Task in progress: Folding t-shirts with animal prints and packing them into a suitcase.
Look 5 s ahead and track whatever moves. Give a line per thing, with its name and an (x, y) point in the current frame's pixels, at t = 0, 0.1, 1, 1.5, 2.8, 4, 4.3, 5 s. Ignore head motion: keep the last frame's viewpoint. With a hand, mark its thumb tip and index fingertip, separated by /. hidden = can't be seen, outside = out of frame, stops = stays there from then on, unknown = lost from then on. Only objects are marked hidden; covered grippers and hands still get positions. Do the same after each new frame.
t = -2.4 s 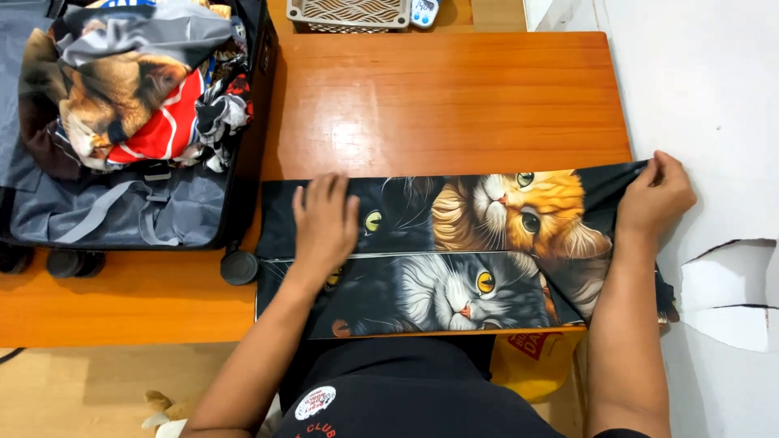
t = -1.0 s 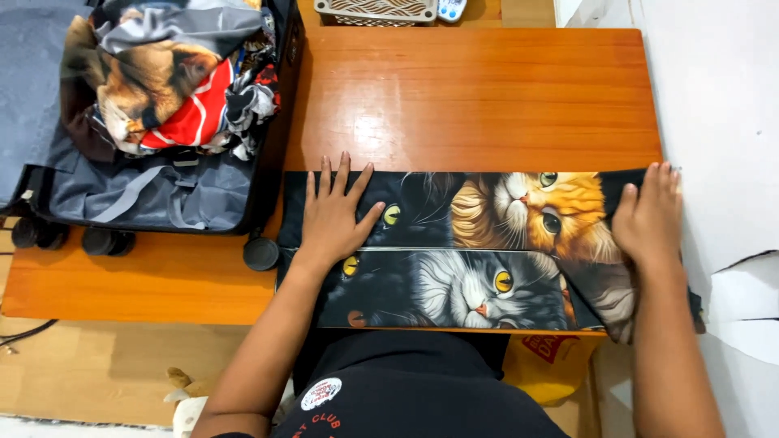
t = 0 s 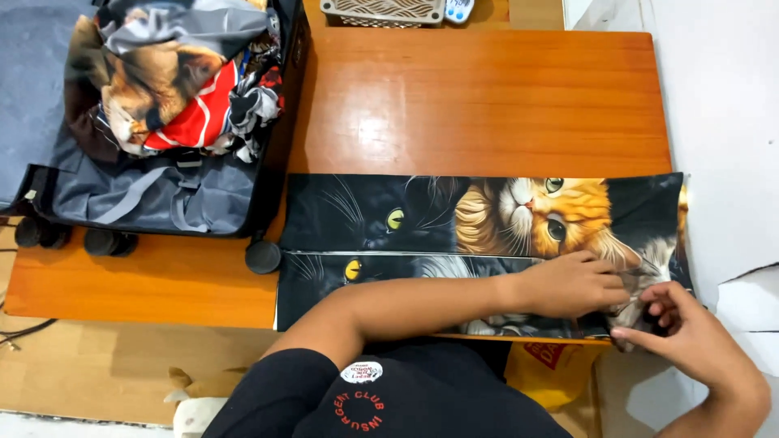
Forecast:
left hand: (603, 312)/(616, 302) (609, 313)/(616, 300) (619, 280)/(624, 270) (592, 257)/(612, 227) (578, 234)/(601, 221) (572, 250)/(573, 202) (571, 251)/(570, 203) (586, 259)/(584, 248)
right hand: (616, 329)/(642, 303) (611, 327)/(633, 302) (676, 301)/(677, 285) (676, 228)/(681, 230) (678, 232)/(672, 216) (664, 230)/(662, 193) (664, 227)/(669, 194) (694, 234)/(703, 221)

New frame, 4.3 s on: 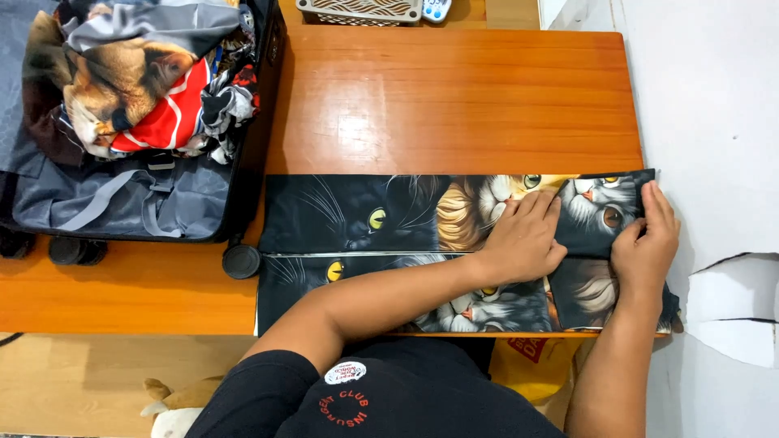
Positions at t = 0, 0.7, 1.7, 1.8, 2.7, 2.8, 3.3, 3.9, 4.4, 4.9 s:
left hand: (554, 246)/(553, 198) (568, 254)/(566, 243) (564, 237)/(557, 192) (564, 235)/(557, 189) (563, 235)/(580, 200) (561, 240)/(578, 204) (561, 251)/(569, 209) (563, 257)/(569, 209) (555, 245)/(566, 200) (502, 256)/(482, 189)
right hand: (642, 221)/(646, 189) (670, 228)/(678, 214) (618, 219)/(628, 203) (619, 219)/(632, 200) (628, 218)/(633, 199) (601, 216)/(604, 196) (576, 217)/(574, 192) (575, 221)/(575, 192) (568, 229)/(576, 193) (548, 244)/(577, 193)

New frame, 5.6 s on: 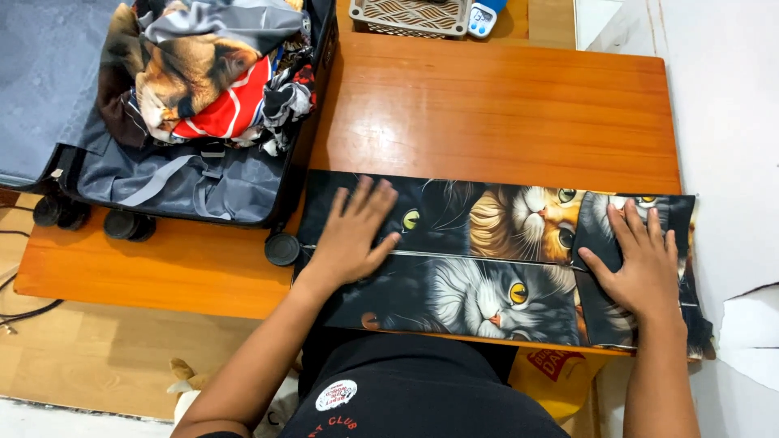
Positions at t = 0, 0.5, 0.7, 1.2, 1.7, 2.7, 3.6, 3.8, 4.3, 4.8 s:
black cat-print t-shirt: (493, 259) (493, 259) (496, 257) (497, 258) (499, 258) (498, 256) (504, 258) (503, 262) (500, 255) (509, 253)
left hand: (395, 235)/(387, 187) (378, 213)/(354, 172) (378, 211)/(354, 170) (374, 217)/(353, 176) (384, 191)/(386, 152) (357, 192)/(347, 174) (368, 232)/(367, 220) (368, 239)/(365, 224) (348, 246)/(340, 220) (355, 250)/(352, 231)
right hand: (580, 254)/(611, 206) (582, 252)/(612, 208) (584, 249)/(613, 206) (583, 245)/(615, 203) (396, 218)/(402, 183) (387, 235)/(383, 191) (378, 239)/(374, 215) (378, 239)/(373, 218) (391, 219)/(386, 211) (415, 193)/(403, 191)

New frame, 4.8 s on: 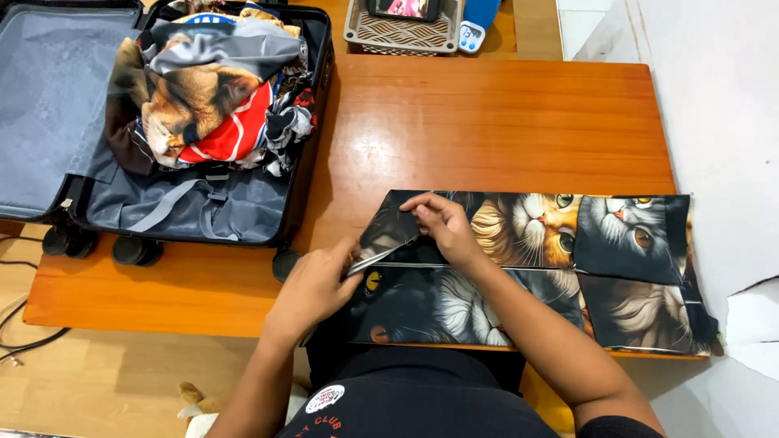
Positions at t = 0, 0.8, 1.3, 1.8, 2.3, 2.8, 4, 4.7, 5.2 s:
black cat-print t-shirt: (511, 270) (536, 273) stops
left hand: (360, 272)/(356, 254) (442, 256)/(434, 237) (395, 199)/(396, 194) (397, 213)/(402, 200) (393, 198)/(392, 196) (396, 196)/(391, 192) (394, 185)/(389, 181) (375, 173)/(367, 176) (399, 183)/(382, 188)
right hand: (416, 214)/(405, 212) (436, 194)/(439, 169) (438, 195)/(440, 176) (438, 194)/(435, 182) (434, 192)/(437, 180) (434, 191)/(441, 181) (402, 225)/(409, 182) (403, 226)/(408, 182) (389, 331)/(373, 323)

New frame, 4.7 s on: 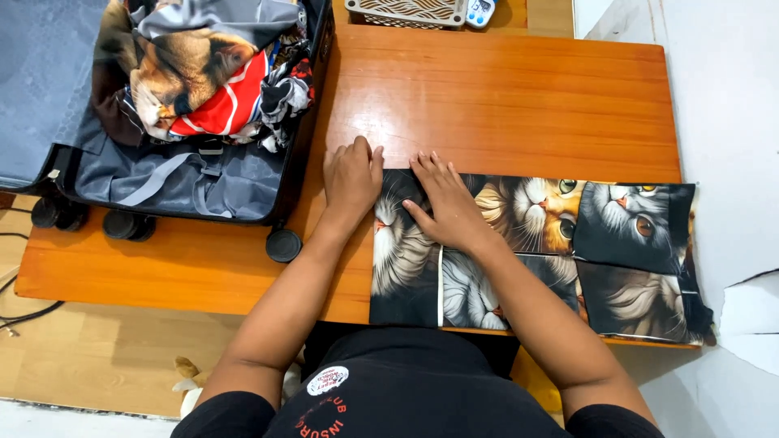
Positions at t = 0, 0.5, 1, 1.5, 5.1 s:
black cat-print t-shirt: (536, 253) (541, 255) (514, 250) (516, 248) (508, 243)
left hand: (378, 150)/(369, 152) (402, 161)/(384, 165) (377, 151)/(372, 142) (423, 179)/(417, 146) (420, 177)/(417, 143)
right hand: (405, 205)/(411, 160) (389, 311)/(373, 302) (375, 312)/(353, 286) (618, 205)/(648, 181) (709, 254)/(751, 239)

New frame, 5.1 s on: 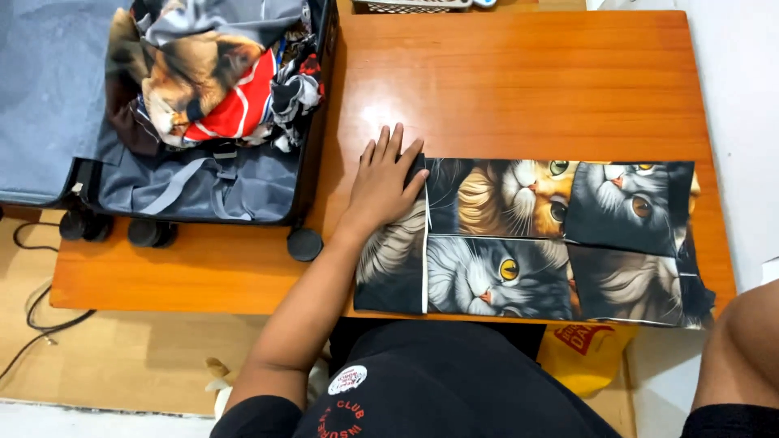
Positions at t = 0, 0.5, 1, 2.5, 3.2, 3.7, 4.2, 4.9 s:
black cat-print t-shirt: (526, 238) (526, 238) (526, 238) (511, 239) (506, 201) (507, 207) (506, 204) (498, 200)
left hand: (424, 176)/(419, 141) (419, 175)/(413, 141) (419, 178)/(414, 143) (440, 223)/(417, 177) (434, 199)/(417, 150) (431, 197)/(415, 144) (433, 194)/(413, 143) (432, 180)/(415, 137)

